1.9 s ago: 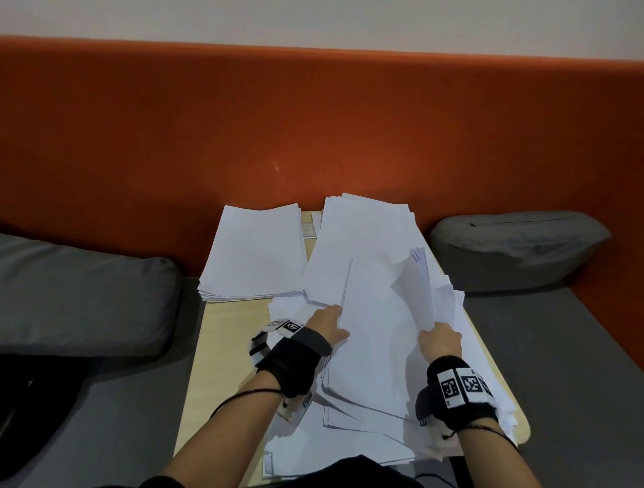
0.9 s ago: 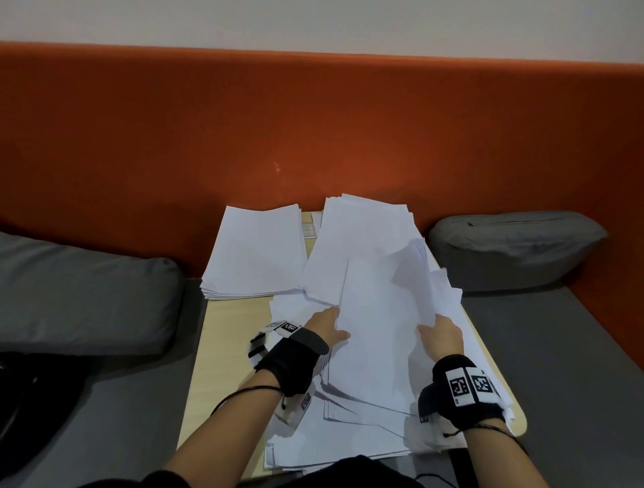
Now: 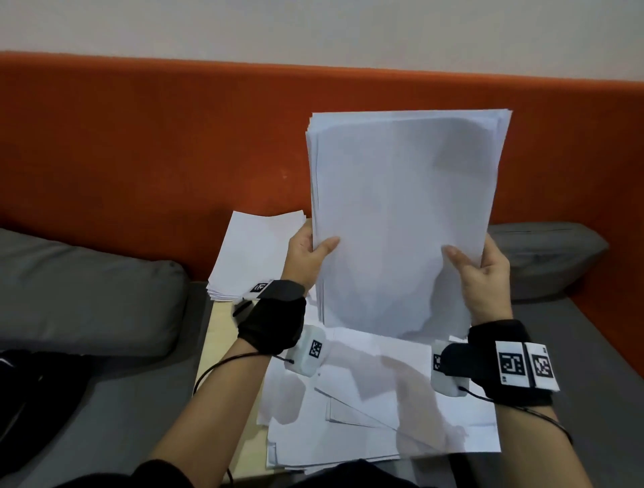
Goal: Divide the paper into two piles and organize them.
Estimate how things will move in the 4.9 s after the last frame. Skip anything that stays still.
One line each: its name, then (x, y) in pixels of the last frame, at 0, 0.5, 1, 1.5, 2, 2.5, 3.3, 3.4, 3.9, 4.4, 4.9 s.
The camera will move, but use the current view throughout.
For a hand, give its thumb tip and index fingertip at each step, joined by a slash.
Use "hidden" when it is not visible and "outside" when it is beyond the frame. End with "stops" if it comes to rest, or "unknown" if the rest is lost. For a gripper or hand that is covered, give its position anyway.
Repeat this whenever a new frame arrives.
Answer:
sheaf of white paper: (401, 223) (376, 274) (387, 340) (381, 338) (388, 337) (386, 331) (403, 294) (418, 277) (453, 199) (404, 265) (395, 276)
left hand: (336, 239)/(334, 217) (333, 262)/(328, 247) (341, 331)/(331, 319) (343, 332)/(333, 334) (339, 309)/(330, 299) (349, 318)/(343, 304) (363, 294)/(338, 279) (362, 285)/(338, 276) (402, 225)/(374, 212) (359, 248)/(346, 236) (361, 260)/(347, 254)
right hand: (445, 248)/(455, 224) (396, 287)/(398, 288) (436, 341)/(438, 345) (431, 342)/(431, 343) (437, 342)/(437, 344) (436, 332)/(436, 332) (447, 288)/(444, 281) (463, 271)/(458, 262) (490, 228)/(503, 215) (433, 263)/(439, 252) (417, 269)/(426, 257)

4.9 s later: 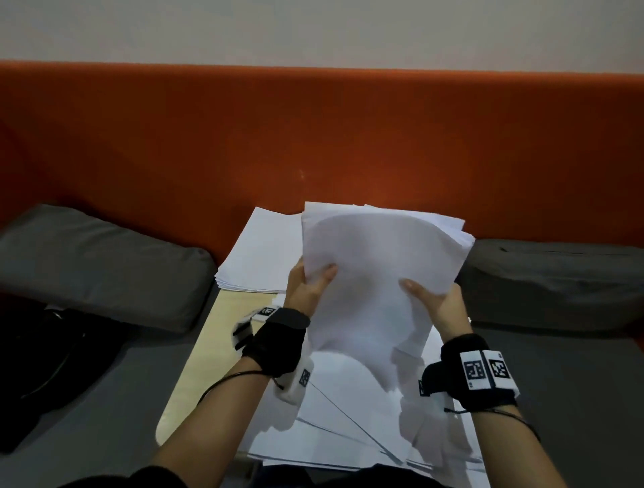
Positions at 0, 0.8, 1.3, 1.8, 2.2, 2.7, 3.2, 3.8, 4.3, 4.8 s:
sheaf of white paper: (376, 284) (396, 342) (381, 361) (382, 362) (373, 356) (403, 260) (392, 290) (386, 279) (377, 359) (370, 362)
left hand: (341, 264)/(332, 257) (331, 334)/(318, 324) (338, 348)/(325, 321) (339, 349)/(326, 323) (339, 352)/(325, 324) (360, 269)/(354, 260) (350, 252)/(341, 229) (352, 261)/(345, 258) (329, 338)/(323, 336) (334, 349)/(321, 339)
right hand: (402, 279)/(412, 268) (442, 330)/(449, 326) (426, 351)/(432, 348) (430, 353)/(438, 353) (422, 341)/(423, 337) (448, 263)/(459, 240) (435, 260)/(449, 236) (412, 279)/(412, 276) (421, 346)/(427, 348) (417, 348)/(422, 347)

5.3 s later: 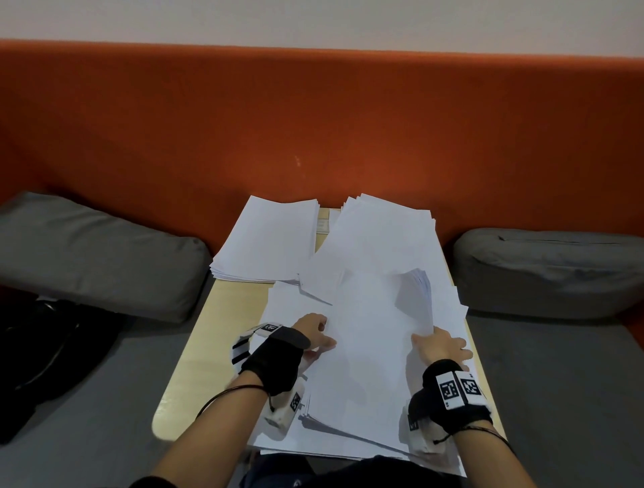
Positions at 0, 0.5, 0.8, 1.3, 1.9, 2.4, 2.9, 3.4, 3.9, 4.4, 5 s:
sheaf of white paper: (372, 352) (375, 353) (375, 353) (371, 337) (397, 261) (389, 268) (390, 264) (394, 260) (379, 246) (335, 218) (275, 235)
left hand: (331, 344)/(320, 334) (333, 345)/(324, 331) (334, 347)/(320, 336) (339, 333)/(334, 330) (350, 262)/(353, 253) (352, 243)/(344, 225) (343, 238)/(331, 226) (344, 244)/(337, 229) (328, 281)/(322, 265) (279, 274)/(267, 260) (265, 269)/(251, 278)
right hand: (418, 337)/(427, 340) (422, 339)/(432, 343) (425, 342)/(427, 344) (413, 318)/(413, 307) (430, 263)/(458, 233) (414, 270)/(430, 251) (432, 251)/(457, 228) (435, 261)/(444, 246) (402, 303)/(405, 298) (364, 270)/(362, 266) (389, 292)/(401, 291)

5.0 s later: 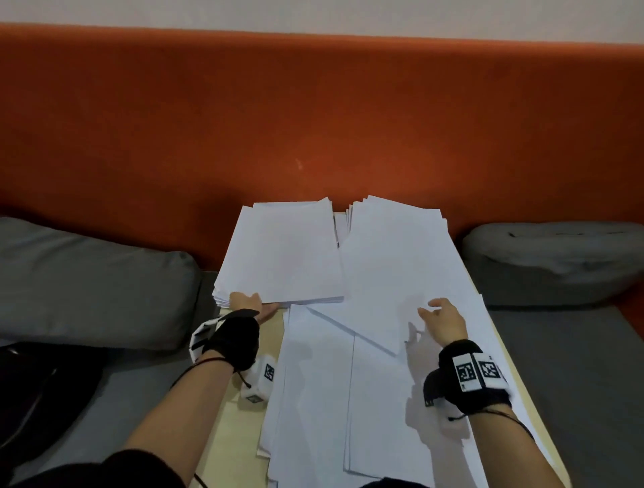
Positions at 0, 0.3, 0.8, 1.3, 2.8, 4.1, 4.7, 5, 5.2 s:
sheaf of white paper: (397, 402) (397, 402) (425, 402) (437, 370) (292, 262) stops
sheaf of white paper: hidden hidden hidden hidden (348, 359) (425, 306) (354, 400) (395, 387) (411, 390)
left hand: (276, 292)/(259, 302) (284, 301)/(247, 290) (358, 347)/(345, 352) (374, 329)/(376, 322) (317, 363)/(281, 345) (287, 352)/(277, 330) (298, 362)/(286, 350) (322, 369)/(319, 364) (373, 374)/(365, 373)
right hand: (419, 309)/(428, 306) (433, 355)/(468, 336) (438, 368)/(446, 348) (467, 335)/(467, 314) (393, 377)/(388, 337) (467, 311)/(464, 304) (405, 368)/(396, 367) (453, 358)/(451, 354) (467, 364)/(463, 360)

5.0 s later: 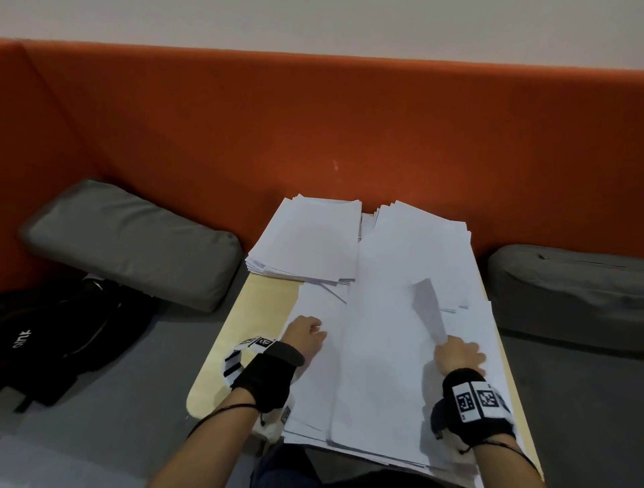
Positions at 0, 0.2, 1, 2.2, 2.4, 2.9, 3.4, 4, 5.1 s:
sheaf of white paper: (387, 367) (400, 369) (429, 380) (432, 379) (430, 380) (430, 381) (429, 382) (426, 384) (426, 371)
left hand: (322, 332)/(321, 329) (365, 344)/(359, 343) (398, 348)/(388, 331) (405, 343)/(394, 326) (403, 344)/(393, 327) (404, 345)/(394, 330) (403, 346)/(393, 328) (402, 348)/(391, 330) (399, 341)/(379, 322)
right hand: (446, 349)/(448, 348) (460, 358)/(460, 357) (475, 364)/(475, 359) (474, 367)/(475, 364) (474, 367)/(479, 364) (479, 367)/(485, 361) (479, 365)/(480, 356) (474, 367)/(471, 365) (458, 347)/(456, 338)

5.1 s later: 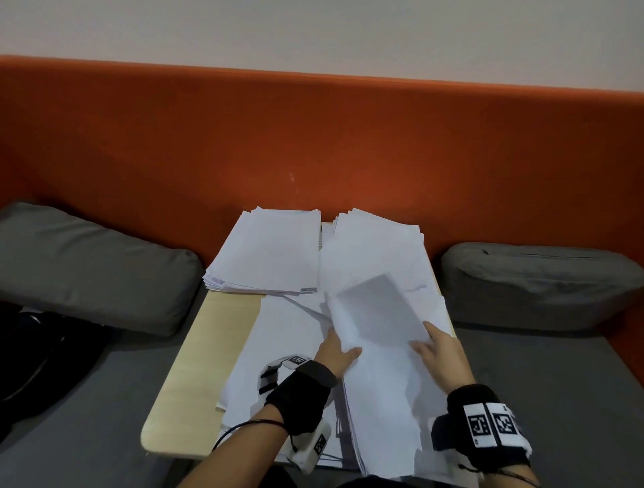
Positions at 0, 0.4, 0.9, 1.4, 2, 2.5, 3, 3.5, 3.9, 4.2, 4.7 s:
sheaf of white paper: (387, 370) (390, 305) (402, 293) (394, 387) (394, 387) (393, 386) (415, 289) (377, 306) (368, 343) (357, 366) (363, 357)
loose white paper sheet: hidden hidden hidden hidden hidden hidden hidden hidden (290, 366) (290, 366) (285, 353)
left hand: (360, 344)/(342, 327) (359, 305)/(355, 295) (366, 288)/(358, 277) (358, 335)/(341, 322) (359, 337)/(342, 321) (359, 338)/(344, 321) (359, 285)/(351, 271) (344, 286)/(334, 263) (280, 337)/(262, 324) (272, 343)/(259, 329) (264, 297)/(270, 278)
right hand: (414, 343)/(413, 335) (434, 300)/(443, 268) (437, 283)/(439, 275) (439, 354)/(438, 355) (439, 355)/(439, 353) (437, 355)/(437, 351) (464, 285)/(471, 266) (405, 303)/(410, 294) (409, 329)/(411, 328) (397, 349)/(397, 349) (406, 345)/(407, 346)

